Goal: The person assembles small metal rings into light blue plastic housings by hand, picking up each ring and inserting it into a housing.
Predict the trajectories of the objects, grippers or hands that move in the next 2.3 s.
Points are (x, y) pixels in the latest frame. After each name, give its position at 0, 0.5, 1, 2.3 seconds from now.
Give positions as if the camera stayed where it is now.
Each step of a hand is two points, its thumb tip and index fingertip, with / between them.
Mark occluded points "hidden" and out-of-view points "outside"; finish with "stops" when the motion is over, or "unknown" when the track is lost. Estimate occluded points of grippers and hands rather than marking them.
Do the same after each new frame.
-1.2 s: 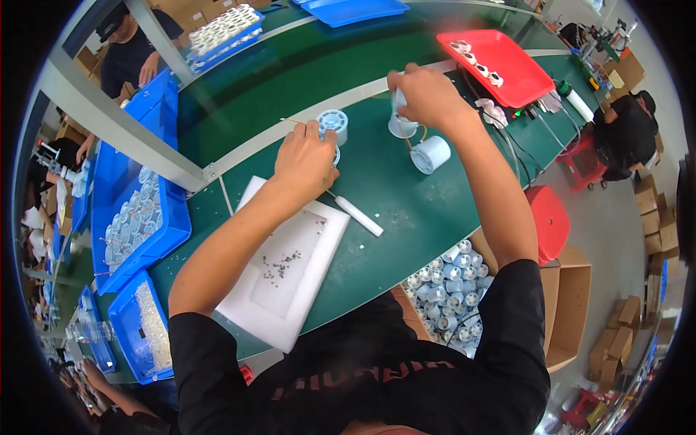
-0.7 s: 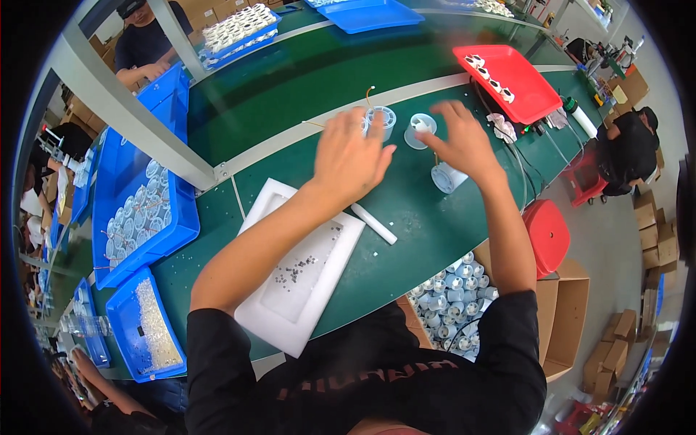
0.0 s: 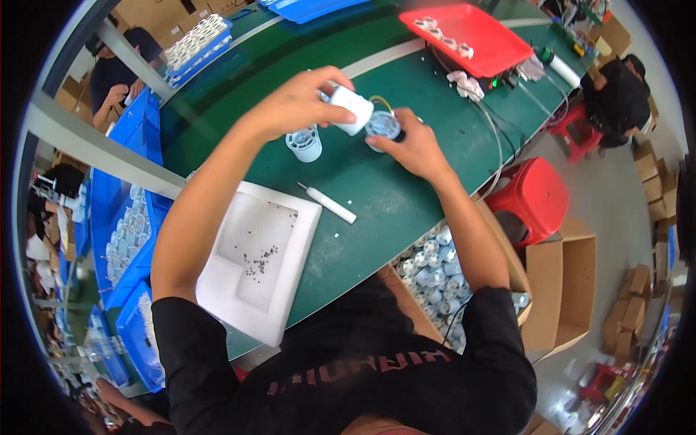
light blue plastic housing: (350, 110) (363, 131) (376, 155) hidden
light blue plastic housing: (382, 129) (362, 131) (360, 113) (360, 113)
left hand: (348, 111)/(347, 89) (328, 134)/(321, 137) (292, 137)/(296, 120) (416, 187)/(423, 149)
right hand: (374, 139)/(396, 112) (369, 149)/(358, 123) (377, 189)/(389, 174) (423, 226)/(430, 213)

